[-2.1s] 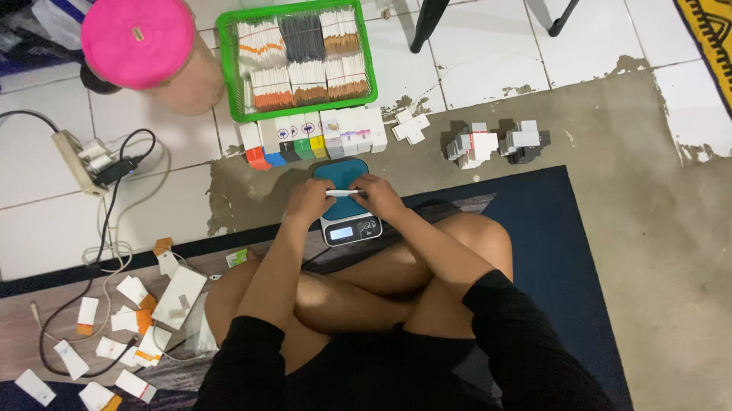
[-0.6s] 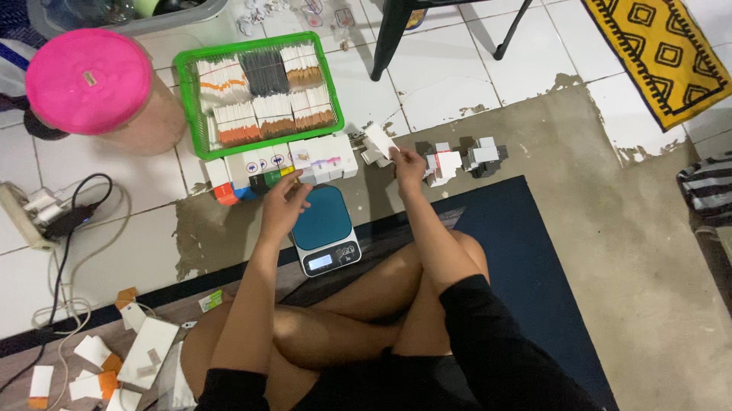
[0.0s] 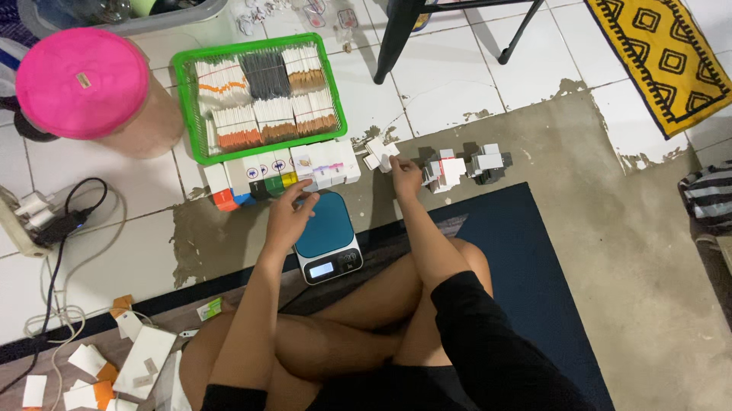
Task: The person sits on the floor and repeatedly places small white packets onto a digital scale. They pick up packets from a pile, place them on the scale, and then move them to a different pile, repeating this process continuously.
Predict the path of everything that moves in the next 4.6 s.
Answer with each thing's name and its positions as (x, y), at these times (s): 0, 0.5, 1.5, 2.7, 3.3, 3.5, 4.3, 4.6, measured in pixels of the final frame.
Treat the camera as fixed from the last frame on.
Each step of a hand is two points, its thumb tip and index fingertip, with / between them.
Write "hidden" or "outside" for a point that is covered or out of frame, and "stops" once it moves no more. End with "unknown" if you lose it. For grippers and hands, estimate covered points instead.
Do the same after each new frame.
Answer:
left hand: (314, 194)/(308, 183) (312, 194)/(311, 186) (299, 188)/(300, 179) stops
right hand: (392, 158)/(396, 163) (357, 169)/(358, 164) (339, 206)/(337, 205) (333, 199)/(339, 197) (356, 168)/(363, 170) (353, 163)/(362, 166) (368, 156)/(369, 162) (320, 223)/(322, 220)

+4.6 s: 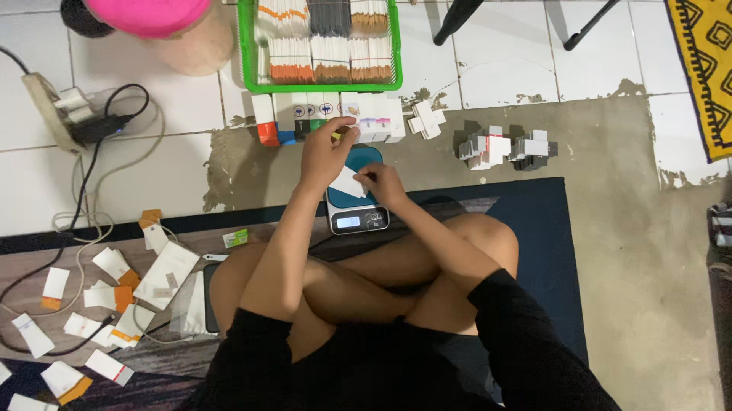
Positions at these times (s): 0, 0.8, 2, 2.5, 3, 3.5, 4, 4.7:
stack of white paper packets: (348, 183) (348, 183) (346, 188) (363, 180) (366, 180) (367, 177) (371, 168) (369, 160)
left hand: (356, 131)/(357, 123) (357, 133)/(356, 126) (360, 135)/(357, 127) (348, 172)/(350, 161) (355, 181)/(354, 173) (353, 177)/(354, 173) (365, 161)/(351, 169) (363, 158)/(360, 155)
right hand: (357, 175)/(358, 174) (357, 174)/(357, 174) (340, 211)/(347, 176) (367, 182)/(365, 174) (374, 183)/(372, 176) (378, 179)/(376, 175) (378, 172)/(373, 169) (382, 160)/(383, 154)

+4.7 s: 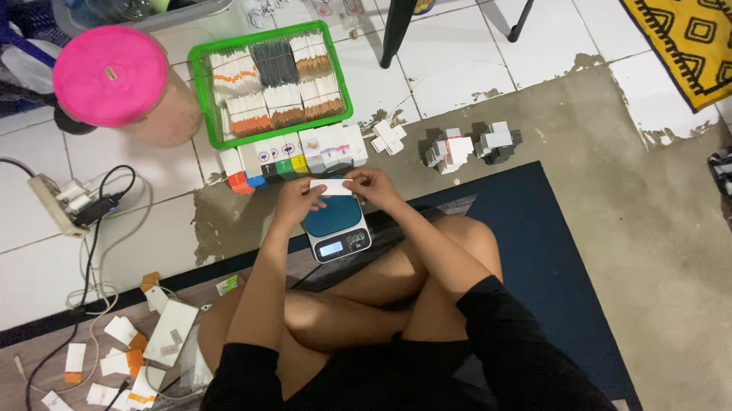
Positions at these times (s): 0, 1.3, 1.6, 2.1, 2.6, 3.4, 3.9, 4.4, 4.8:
stack of white paper packets: (331, 187) (385, 134) hidden hidden hidden (388, 138) stops
stack of white paper packets: hidden hidden hidden hidden (354, 142) (324, 209) (324, 209) (324, 209) (321, 216)
left hand: (325, 187)/(324, 184) (319, 164)/(314, 152) (317, 167)/(317, 158) (318, 168)/(317, 157) (314, 166)/(314, 158) (298, 166)/(297, 158) (304, 171)/(302, 162) (303, 171)/(302, 162) (313, 176)/(310, 167)
right hand: (345, 184)/(346, 179) (387, 124)/(386, 118) (356, 137)/(349, 120) (357, 135)/(350, 124) (363, 130)/(360, 125) (356, 195)/(357, 188) (354, 193)/(352, 188) (352, 195)/(349, 189) (338, 238)/(313, 205)

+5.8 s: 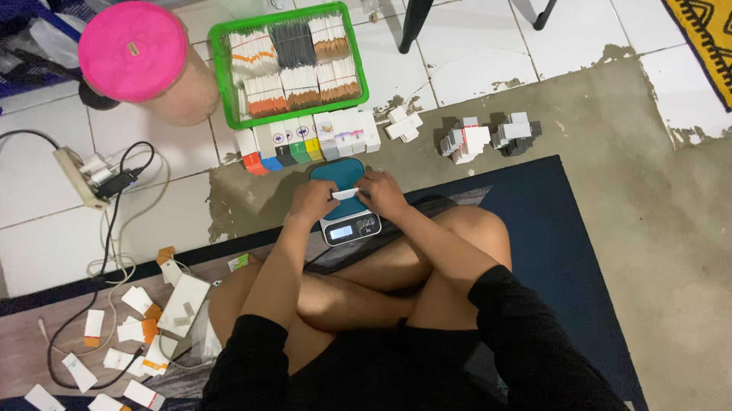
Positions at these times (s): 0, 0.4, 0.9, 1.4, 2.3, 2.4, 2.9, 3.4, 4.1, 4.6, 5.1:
stack of white paper packets: (344, 193) (346, 193) (347, 189) (342, 175) (352, 189) (352, 189) (346, 186) (402, 121) (395, 118) stops
left hand: (337, 200)/(336, 192) (336, 196)/(336, 195) (333, 189)/(334, 193) (352, 172)/(350, 183) (346, 188)/(350, 192) (345, 188)/(351, 192) (340, 184)/(345, 186) (333, 167)/(335, 153) (330, 169)/(333, 159) stops
right hand: (357, 192)/(356, 188) (358, 196)/(356, 192) (361, 192)/(358, 186) (351, 186)/(357, 185) (360, 179)/(360, 175) (362, 179)/(362, 176) (364, 182)/(361, 177) (417, 131)/(421, 134) (372, 136)/(375, 131) stops

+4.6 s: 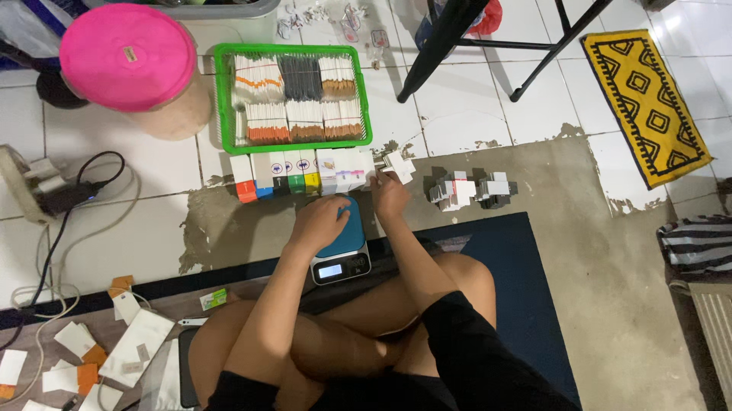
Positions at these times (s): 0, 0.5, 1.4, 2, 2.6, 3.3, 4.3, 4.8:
left hand: (347, 209)/(347, 202) (348, 210)/(349, 205) (325, 198)/(326, 189) (333, 201)/(333, 192) (331, 202)/(332, 193) (334, 197)/(333, 195) (339, 204)/(334, 205) (340, 204)/(335, 206)
right hand: (374, 180)/(378, 176) (376, 178)/(377, 173) (382, 207)/(378, 204) (371, 174)/(381, 173) (386, 168)/(388, 171) (349, 216)/(349, 208) (370, 174)/(381, 175) (374, 173)/(383, 175)

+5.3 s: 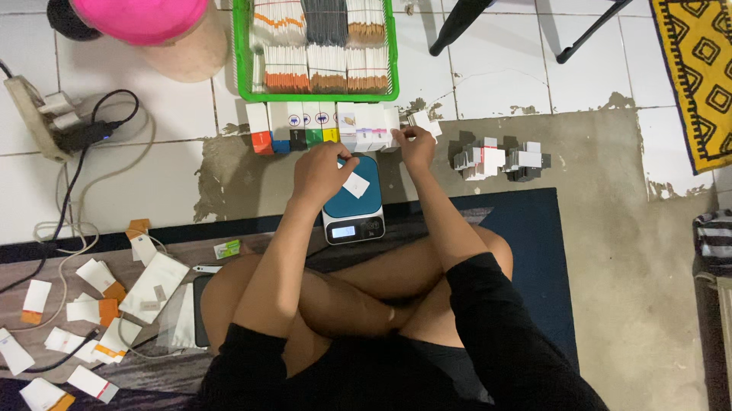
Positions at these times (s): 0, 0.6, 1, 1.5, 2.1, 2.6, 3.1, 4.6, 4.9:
right hand: (398, 134)/(402, 134) (408, 129)/(408, 133) (353, 176)/(360, 169) (390, 131)/(401, 134) (400, 131)/(407, 133) (404, 132)/(408, 141) (351, 176)/(357, 167) (412, 124)/(412, 127) (347, 178)/(351, 171)

